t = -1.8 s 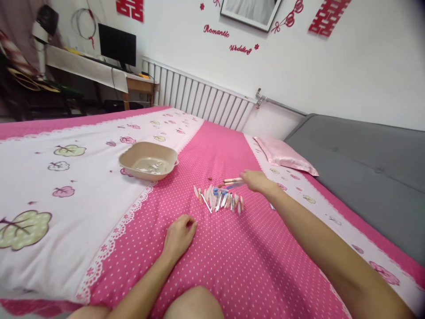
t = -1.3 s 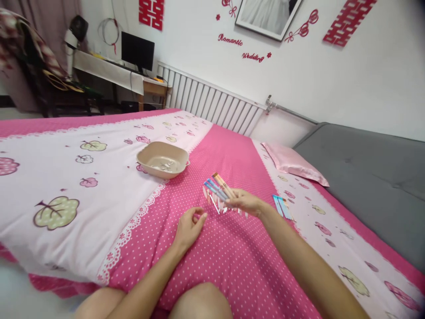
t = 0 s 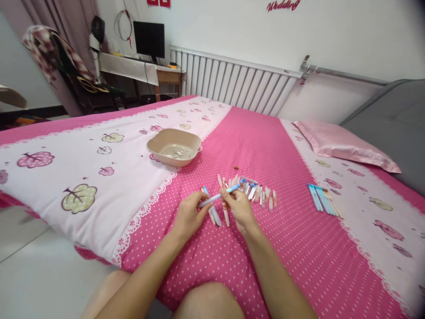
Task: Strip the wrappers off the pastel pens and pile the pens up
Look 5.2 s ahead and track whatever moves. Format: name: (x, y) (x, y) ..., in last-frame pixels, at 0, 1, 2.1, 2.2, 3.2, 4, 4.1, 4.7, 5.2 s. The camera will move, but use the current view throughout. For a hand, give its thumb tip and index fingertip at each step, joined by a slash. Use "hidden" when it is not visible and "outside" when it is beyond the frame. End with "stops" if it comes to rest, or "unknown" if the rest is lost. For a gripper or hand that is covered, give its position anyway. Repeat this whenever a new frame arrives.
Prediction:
blue and lilac pen: (219, 195) (224, 192) (213, 195) (211, 196) (210, 192) (240, 188) (237, 189) (227, 190) hidden
peach pastel pen: (226, 214) (226, 214) (226, 214) (226, 214) (226, 214) (226, 214) (226, 214) (224, 209) (222, 195)
left hand: (211, 204)/(210, 200) (208, 195)/(210, 208) (201, 190)/(201, 213) (202, 191)/(201, 213) (204, 191)/(204, 207) (209, 208)/(207, 203) (212, 212)/(211, 203) (213, 211)/(214, 205) (214, 206)/(213, 204)
right hand: (220, 189)/(221, 195) (228, 186)/(226, 189) (239, 181)/(236, 183) (244, 179)/(241, 181) (265, 176)/(260, 184) (239, 189)/(238, 191) (240, 190)/(242, 190) (221, 203)/(225, 209) (225, 190)/(225, 190)

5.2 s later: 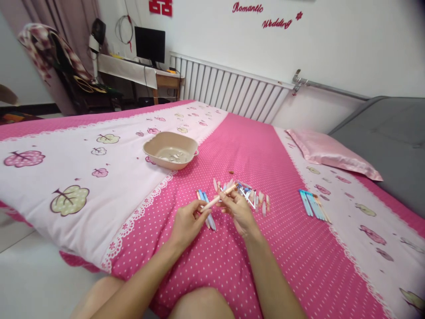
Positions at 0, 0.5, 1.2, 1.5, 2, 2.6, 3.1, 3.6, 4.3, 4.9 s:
peach pastel pen: (218, 198) (218, 199) (217, 199) (218, 198) (218, 199) (213, 203) (203, 196) (211, 198) hidden hidden
blue and lilac pen: (210, 213) (210, 213) (210, 213) (210, 213) (210, 213) (210, 213) (210, 213) (210, 213) (208, 208) (216, 197)
left hand: (209, 210)/(208, 208) (208, 207)/(208, 211) (210, 212)/(205, 203) (203, 202)/(205, 218) (207, 208)/(206, 207) (200, 200)/(202, 218) (198, 199)/(198, 209) (209, 208)/(207, 212) (201, 212)/(201, 215) (212, 216)/(208, 205)
right hand: (220, 194)/(220, 194) (223, 193)/(222, 194) (224, 193)/(221, 193) (223, 193)/(220, 192) (223, 193)/(220, 193) (237, 186)/(232, 188) (238, 187)/(237, 191) (208, 201)/(206, 209) (208, 210)/(211, 212) (211, 200)/(212, 201)

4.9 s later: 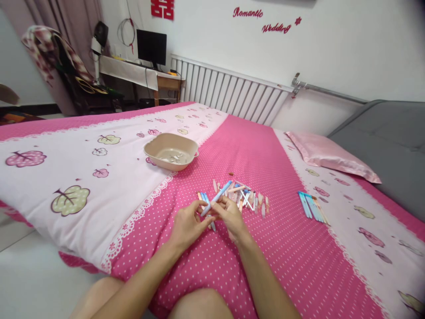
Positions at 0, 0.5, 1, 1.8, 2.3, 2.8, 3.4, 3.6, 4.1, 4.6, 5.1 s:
blue and lilac pen: (216, 198) (220, 198) (218, 198) (220, 196) (209, 203) (202, 197) (208, 199) (211, 202) (231, 195) (230, 198) hidden
left hand: (212, 217)/(208, 206) (207, 208)/(209, 215) (207, 209)/(204, 206) (205, 203)/(203, 215) (199, 199)/(198, 221) (198, 199)/(197, 213) (209, 206)/(204, 218) (214, 215)/(207, 216) (214, 230)/(213, 220) (207, 221)/(204, 220) (209, 214)/(205, 206)
right hand: (211, 201)/(212, 202) (221, 195)/(219, 198) (222, 193)/(219, 193) (223, 194)/(219, 192) (231, 189)/(227, 190) (251, 187)/(250, 189) (208, 203)/(206, 211) (213, 199)/(211, 206) (230, 198)/(231, 195) (208, 212)/(206, 221) (208, 203)/(208, 207)

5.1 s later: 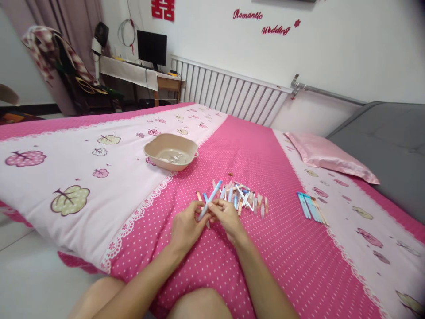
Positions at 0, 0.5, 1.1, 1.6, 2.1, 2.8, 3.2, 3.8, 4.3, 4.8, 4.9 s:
light blue pen: (211, 200) (216, 199) (217, 203) (218, 200) (218, 198) (213, 203) (212, 205) (199, 193) (208, 203) (224, 199) (224, 200)
left hand: (209, 214)/(204, 206) (205, 210)/(208, 208) (206, 212)/(208, 208) (204, 204)/(205, 213) (201, 201)/(203, 218) (201, 202)/(203, 218) (202, 202)/(203, 220) (195, 199)/(195, 207) (210, 215)/(205, 214) (213, 230)/(206, 219) (210, 225)/(203, 218)
right hand: (208, 203)/(208, 207) (220, 196)/(218, 196) (219, 198)/(219, 198) (221, 198)/(221, 190) (224, 196)/(224, 188) (237, 190)/(237, 186) (237, 188)/(232, 191) (233, 192)/(232, 195) (208, 203)/(208, 210) (226, 198)/(228, 191) (226, 199)/(226, 192)

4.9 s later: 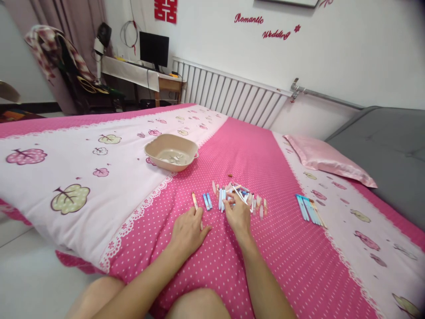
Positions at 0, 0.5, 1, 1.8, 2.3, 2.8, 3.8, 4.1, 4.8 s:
peach pastel pen: (195, 203) (204, 202) (212, 202) (218, 199) (215, 200) (210, 206) (212, 211) (196, 199) (216, 192)
left hand: (209, 226)/(202, 218) (197, 208)/(197, 208) (204, 209)/(203, 209) (203, 205)/(203, 216) (205, 209)/(203, 213) (199, 200)/(199, 223) (204, 205)/(201, 226) (197, 200)/(198, 214) (220, 200)/(217, 210)
right hand: (225, 199)/(226, 193) (213, 199)/(210, 208) (217, 197)/(215, 203) (219, 197)/(216, 196) (220, 196)/(216, 196) (230, 191)/(226, 191) (241, 191)/(238, 193) (249, 189)/(248, 191) (232, 194)/(234, 197)

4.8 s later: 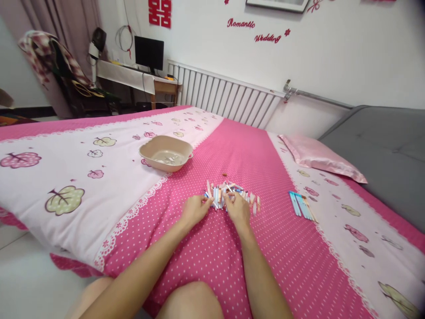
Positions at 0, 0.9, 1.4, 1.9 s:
left hand: (213, 199)/(210, 209) (194, 203)/(187, 194) stops
right hand: (225, 193)/(227, 195) (292, 207)/(318, 210) (291, 202)/(318, 212) (303, 210)/(310, 209)

